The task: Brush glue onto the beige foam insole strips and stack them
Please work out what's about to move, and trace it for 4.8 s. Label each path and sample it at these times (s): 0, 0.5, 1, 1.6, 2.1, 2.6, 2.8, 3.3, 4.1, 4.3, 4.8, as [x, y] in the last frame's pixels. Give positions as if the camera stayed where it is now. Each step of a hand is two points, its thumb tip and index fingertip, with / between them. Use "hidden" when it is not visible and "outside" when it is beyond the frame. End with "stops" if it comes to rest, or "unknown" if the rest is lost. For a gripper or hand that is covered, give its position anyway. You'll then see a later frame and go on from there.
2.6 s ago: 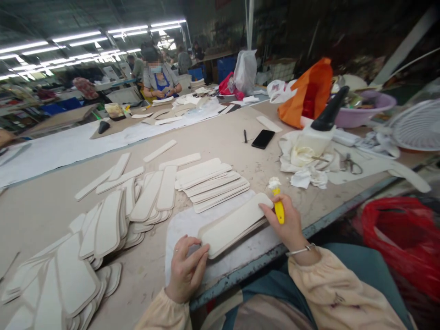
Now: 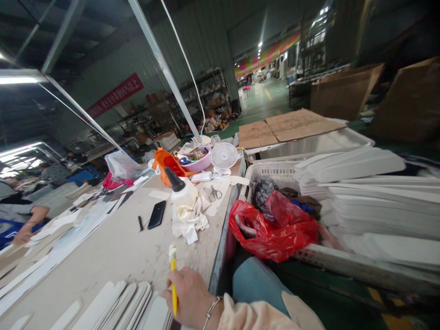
yellow glue brush: [174, 284] [183, 276] [181, 277] [169, 290] [174, 292] [180, 282] [182, 276] [181, 279] [181, 277] [182, 277] [184, 271]
layered beige foam strip: [157, 315] outside outside outside outside outside outside outside outside outside outside
right hand: [165, 297]/[168, 287] [176, 280]/[174, 278] [174, 282]/[174, 279] [154, 320]/[163, 295] [151, 318]/[172, 295] [162, 301]/[177, 285] [165, 294]/[178, 280] [165, 294]/[178, 282] [164, 301]/[179, 282] [165, 297]/[180, 281] [170, 289]/[181, 275]

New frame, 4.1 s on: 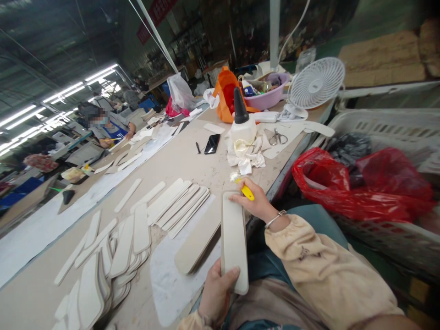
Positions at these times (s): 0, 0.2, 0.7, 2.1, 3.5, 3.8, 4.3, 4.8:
yellow glue brush: [245, 189] [245, 189] [246, 186] [195, 254] [240, 197] [238, 200] [232, 205] [232, 203]
layered beige foam strip: [234, 241] [235, 240] [236, 236] [208, 237] [125, 238] [109, 231] [121, 244] [120, 238]
left hand: [238, 267]/[238, 256] [238, 266]/[238, 256] [233, 263]/[240, 260] [204, 278]/[213, 276] [114, 260]/[124, 249] [108, 243]/[114, 239] [116, 256]/[110, 256] [135, 240]/[129, 236]
right hand: [230, 198]/[241, 192] [231, 196]/[242, 191] [234, 193]/[243, 188] [192, 269]/[195, 267] [229, 201]/[237, 196] [227, 204]/[235, 199] [222, 211]/[231, 204] [223, 210]/[229, 206]

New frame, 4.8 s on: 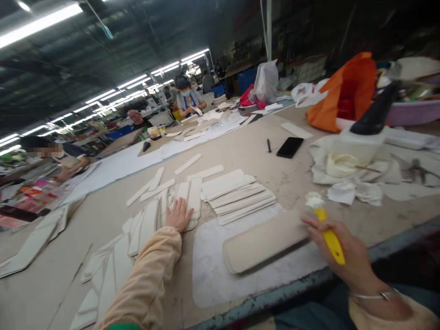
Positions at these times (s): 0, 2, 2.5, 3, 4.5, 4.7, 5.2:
yellow glue brush: [328, 232] [402, 157] [327, 229] [284, 235] [260, 249] [283, 240] [290, 245]
left hand: [191, 207]/[187, 200] [244, 265]/[232, 235] [249, 271]/[228, 231] stops
right hand: [310, 234]/[318, 232] [418, 139]/[396, 154] [333, 221]/[318, 222] [278, 233]/[276, 236] [260, 242]/[259, 250] [271, 240]/[269, 246] [279, 241]/[279, 250]

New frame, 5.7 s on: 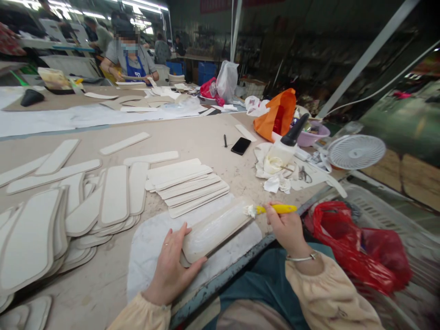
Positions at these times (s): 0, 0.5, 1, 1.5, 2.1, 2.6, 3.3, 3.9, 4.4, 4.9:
yellow glue brush: [271, 209] [230, 261] [219, 264] [271, 217] [249, 233] [274, 217] [290, 215] [290, 214] [285, 210] [274, 211]
off-white foam strip: hidden hidden hidden hidden hidden hidden [184, 169] [186, 167] [224, 208] [229, 223]
left hand: [202, 256]/[187, 225] [202, 256]/[187, 225] [200, 255]/[188, 227] [201, 256]/[188, 227] [205, 262]/[190, 228] [201, 265]/[190, 231] [169, 183]/[166, 178] [166, 176]/[163, 170] [187, 211]/[189, 211] [187, 229]/[191, 224]
right hand: [266, 207]/[264, 214] [225, 258]/[222, 251] [213, 265]/[211, 259] [265, 217]/[260, 215] [243, 230]/[237, 239] [272, 211]/[263, 216] [290, 210]/[280, 209] [287, 210]/[279, 207] [277, 212]/[277, 207] unknown

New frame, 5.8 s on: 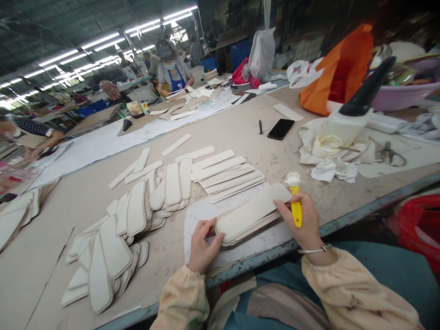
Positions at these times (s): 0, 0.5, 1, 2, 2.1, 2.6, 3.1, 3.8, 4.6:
yellow glue brush: [296, 203] [301, 199] [301, 198] [305, 195] [317, 195] [352, 170] [360, 171] [361, 175] [348, 184]
beige insole backing strip: [253, 221] [253, 221] [253, 221] [253, 217] [258, 218] [317, 240] [317, 228] [323, 237] [313, 222]
off-white foam strip: [252, 212] [250, 215] [249, 216] [256, 214] [260, 216] [311, 237] [325, 227] [330, 237] [316, 221]
left hand: [221, 233]/[218, 219] [222, 232]/[218, 221] [225, 232]/[216, 222] [228, 231]/[214, 222] [232, 239]/[221, 228] unknown
right hand: [277, 202]/[291, 202] [283, 196]/[295, 197] [287, 196]/[294, 196] [289, 196]/[299, 193] [298, 194]/[312, 193] [330, 176]/[342, 172] [338, 171]/[351, 171] [341, 176]/[351, 175] [324, 190]/[339, 184]

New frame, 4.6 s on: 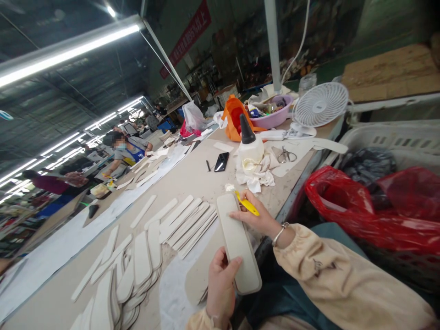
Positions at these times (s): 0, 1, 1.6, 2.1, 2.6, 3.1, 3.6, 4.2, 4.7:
left hand: [239, 256]/[238, 246] [243, 255]/[242, 247] [245, 255]/[244, 246] [246, 257]/[246, 247] [246, 257]/[246, 247] [245, 257]/[245, 246] [245, 258]/[244, 245] [256, 265]/[257, 257] [244, 270]/[249, 264]
right hand: [232, 215]/[242, 204] [234, 207]/[245, 204] [236, 205]/[247, 201] [236, 206]/[247, 201] [234, 206]/[246, 202] [235, 206]/[247, 202] [234, 207]/[247, 203] [237, 203]/[248, 199] [235, 206]/[246, 202]

